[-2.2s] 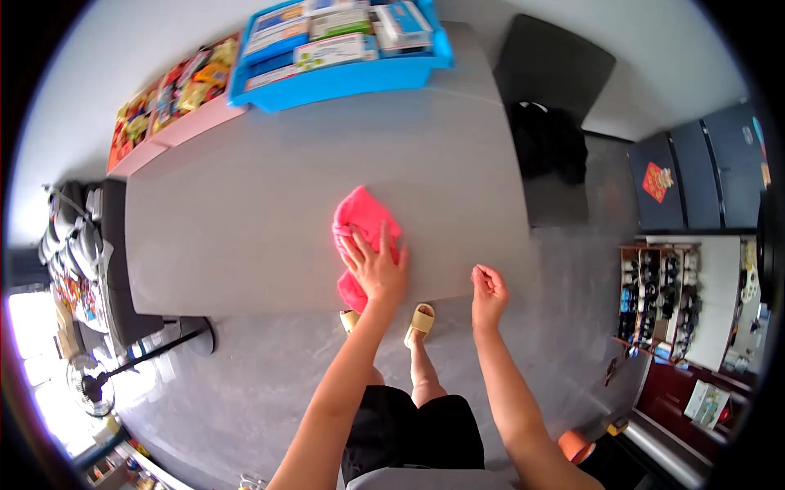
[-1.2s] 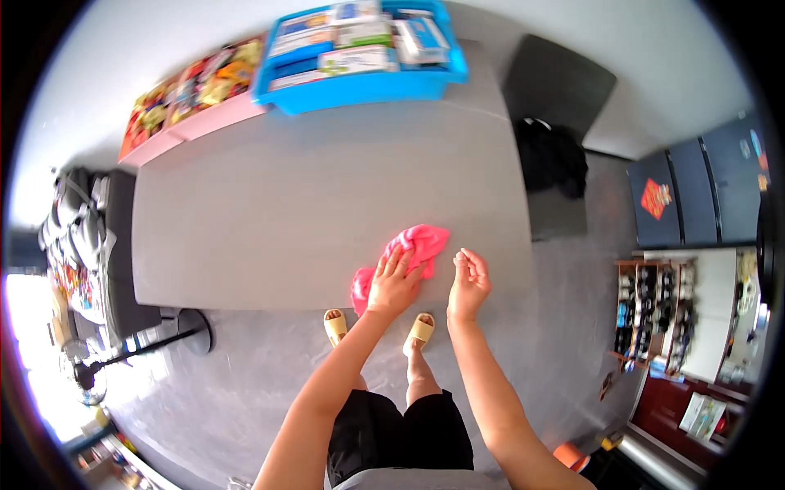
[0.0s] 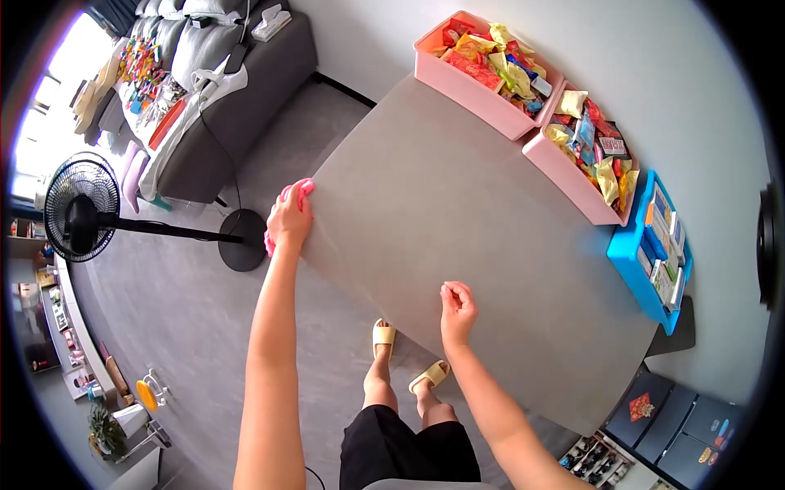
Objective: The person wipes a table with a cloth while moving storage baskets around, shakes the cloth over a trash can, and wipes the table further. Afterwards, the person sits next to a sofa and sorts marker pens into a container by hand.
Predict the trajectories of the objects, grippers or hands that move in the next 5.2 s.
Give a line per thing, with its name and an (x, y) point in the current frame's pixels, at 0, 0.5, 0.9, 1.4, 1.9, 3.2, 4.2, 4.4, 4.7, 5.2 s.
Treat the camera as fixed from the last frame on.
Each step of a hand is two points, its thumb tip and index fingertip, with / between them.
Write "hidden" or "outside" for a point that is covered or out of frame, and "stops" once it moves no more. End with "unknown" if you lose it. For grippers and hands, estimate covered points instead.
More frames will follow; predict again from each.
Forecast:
pink cloth: (288, 211) (298, 341) (301, 454) outside outside outside outside outside outside outside
left hand: (306, 199)/(299, 186) (274, 340)/(283, 328) (293, 462)/(293, 454) outside outside outside outside outside outside outside
right hand: (445, 289)/(445, 287) (393, 336)/(392, 334) (300, 454)/(300, 451) outside outside outside outside outside outside outside

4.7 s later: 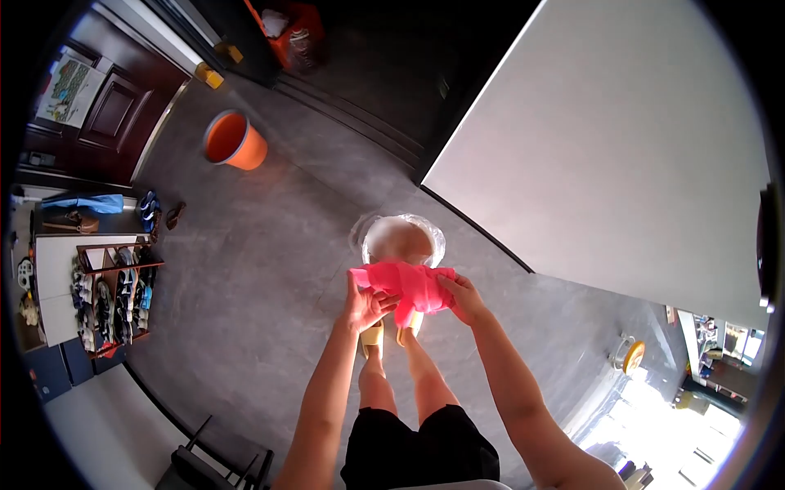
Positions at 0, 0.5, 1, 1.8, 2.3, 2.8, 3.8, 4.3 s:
pink cloth: (405, 287) (391, 276) (265, 395) outside outside outside outside outside
left hand: (357, 271)/(388, 276) (335, 291)/(337, 287) (242, 419)/(238, 410) outside outside outside outside outside
right hand: (439, 277)/(429, 274) (453, 278)/(451, 272) (301, 390)/(277, 357) outside outside outside outside outside

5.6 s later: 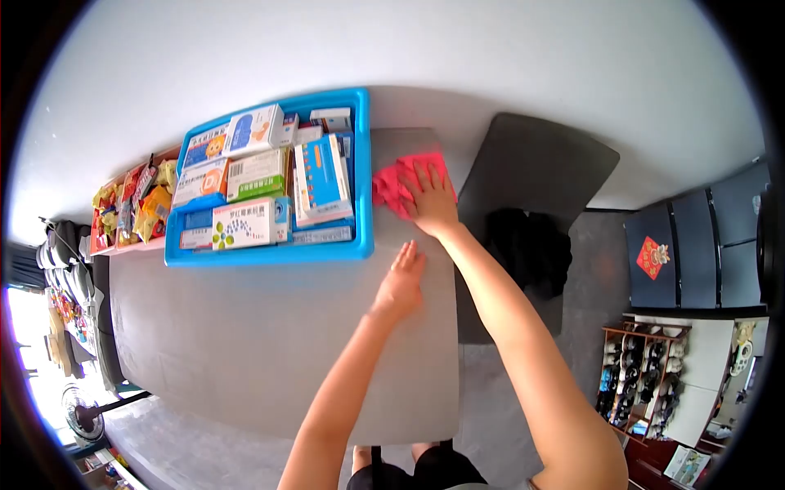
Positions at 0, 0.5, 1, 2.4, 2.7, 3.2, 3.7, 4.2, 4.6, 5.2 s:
pink cloth: (412, 183) (407, 427) (239, 411) (123, 344) (117, 292) (122, 343) (125, 364) stops
left hand: (410, 279)/(421, 254) (321, 392)/(331, 379) (236, 454)/(231, 446) (137, 397)/(133, 389) (124, 387)/(121, 380) (128, 390)/(124, 382) (124, 405)/(119, 397) (141, 474)/(137, 469) (127, 470)/(124, 466) (105, 441)/(103, 437)
right hand: (404, 200)/(402, 174) (401, 446)/(397, 426) (243, 428)/(228, 410) (125, 357)/(119, 345) (113, 302)/(111, 290) (125, 352)/(116, 343) (130, 379)/(123, 367) (137, 462)/(136, 460) (125, 464)/(125, 463) (102, 430)/(103, 428)

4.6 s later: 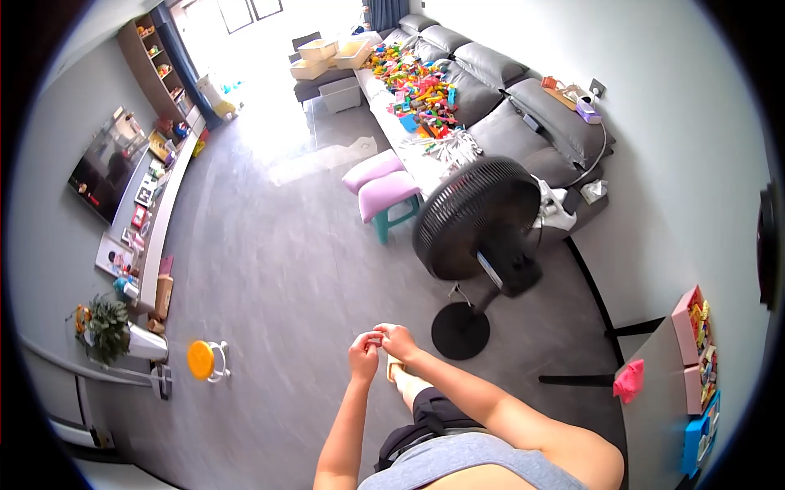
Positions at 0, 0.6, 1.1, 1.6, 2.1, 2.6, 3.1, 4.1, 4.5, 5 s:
orange plastic container: (481, 191) (481, 191) (481, 191) (481, 191) (481, 191) (481, 191) (481, 191) (471, 191) (453, 178) (454, 186)
white marker pen: hidden hidden (445, 175) (445, 175) (445, 175) (448, 175) (451, 178) (459, 186) (451, 174) (462, 181)
white marker pen: hidden hidden hidden (475, 176) (475, 176) (475, 176) (471, 186) (471, 187) (452, 155) (459, 173)
left hand: (369, 343)/(378, 335) (331, 212)/(340, 209) (376, 147)/(383, 150) (415, 127)/(421, 130) (421, 123)/(424, 127) (428, 155)/(431, 158) (423, 156)/(426, 158) (460, 186)/(464, 188) (443, 153)/(446, 154) (448, 166)/(458, 166)
right hand: (381, 336)/(375, 328) (354, 207)/(355, 208) (406, 184)/(405, 183) (448, 162)/(446, 163) (430, 175)/(428, 176) (441, 175)/(448, 176) (464, 190)/(471, 191) (453, 179)/(453, 183) (444, 165)/(442, 170) (453, 174)/(455, 176)

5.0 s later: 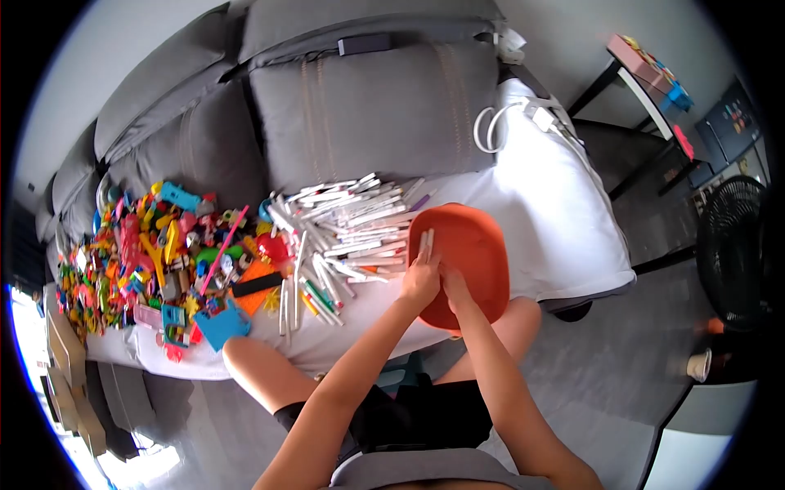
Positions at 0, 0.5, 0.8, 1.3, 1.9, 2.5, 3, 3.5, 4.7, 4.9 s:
white marker pen: (282, 307) (282, 307) (289, 295) (297, 268) (424, 248) hidden hidden hidden hidden hidden
white marker with pink band: hidden hidden (322, 302) (386, 253) (449, 253) (449, 253) (449, 253) (449, 253) hidden hidden
white marker pen: hidden hidden hidden hidden (304, 280) (307, 274) (411, 242) (419, 255) hidden hidden
green marker pen: (319, 298) (319, 298) (319, 298) (319, 298) (319, 298) (334, 282) (445, 255) (457, 258) stops
left hand: (432, 271)/(439, 248) (295, 329)/(280, 314) (316, 307)/(297, 296) (309, 288)/(297, 282) (429, 265)/(428, 244) (319, 290)/(302, 272) (418, 260)/(408, 253) (364, 271)/(365, 262) (449, 274)/(448, 258) (434, 276)/(437, 262)
right hand: (442, 264)/(434, 259) (323, 320)/(331, 306) (329, 315)/(335, 306) (386, 286)/(387, 287) (450, 272)/(453, 266) (345, 293)/(350, 291) (443, 273)/(441, 277) (396, 278)/(396, 271) (460, 268)/(471, 259) (455, 269)/(463, 254)

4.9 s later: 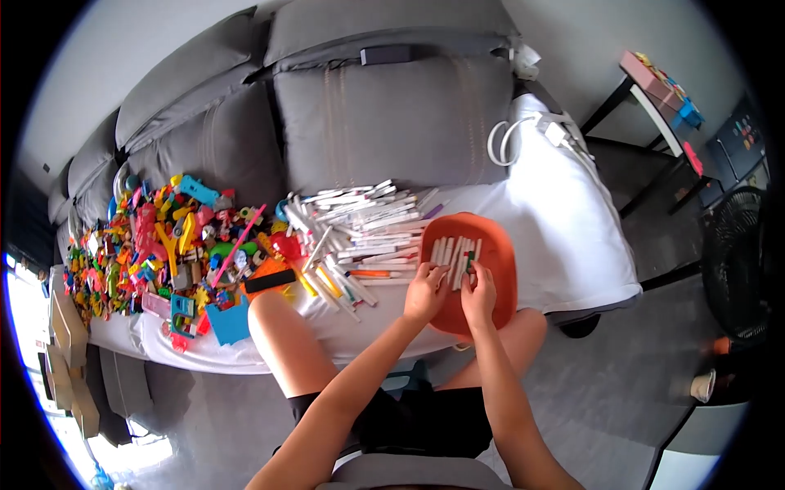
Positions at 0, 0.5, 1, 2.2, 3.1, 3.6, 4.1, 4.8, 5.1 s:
yellow marker pen: (305, 283) (309, 280) (379, 257) (432, 256) stops
white marker with dark band: hidden (362, 287) (397, 261) (442, 263) hidden hidden hidden hidden hidden
white marker pen: hidden hidden hidden (379, 277) (476, 269) (476, 269) hidden hidden hidden
white marker with green band: hidden hidden hidden hidden (345, 279) (367, 286) (483, 264) stops
white marker pen: hidden hidden hidden hidden hidden (322, 286) (459, 244) hidden hidden
white marker pen: hidden hidden hidden hidden hidden hidden (339, 290) (333, 284) (313, 278)
left hand: (444, 280)/(447, 267) (314, 288)/(305, 276) (383, 286)/(382, 272) (338, 296)/(337, 286) (333, 301)/(330, 294) (335, 298)/(331, 296) (460, 266)/(454, 255) (349, 299)/(342, 300) (333, 285)/(335, 296)
right hand: (465, 275)/(473, 261) (375, 298)/(379, 293) (402, 290)/(400, 291) (382, 306)/(384, 301) (361, 297)/(362, 286) (370, 300)/(372, 304) (478, 285)/(489, 269) (352, 298)/(359, 295) (374, 295)/(378, 293)

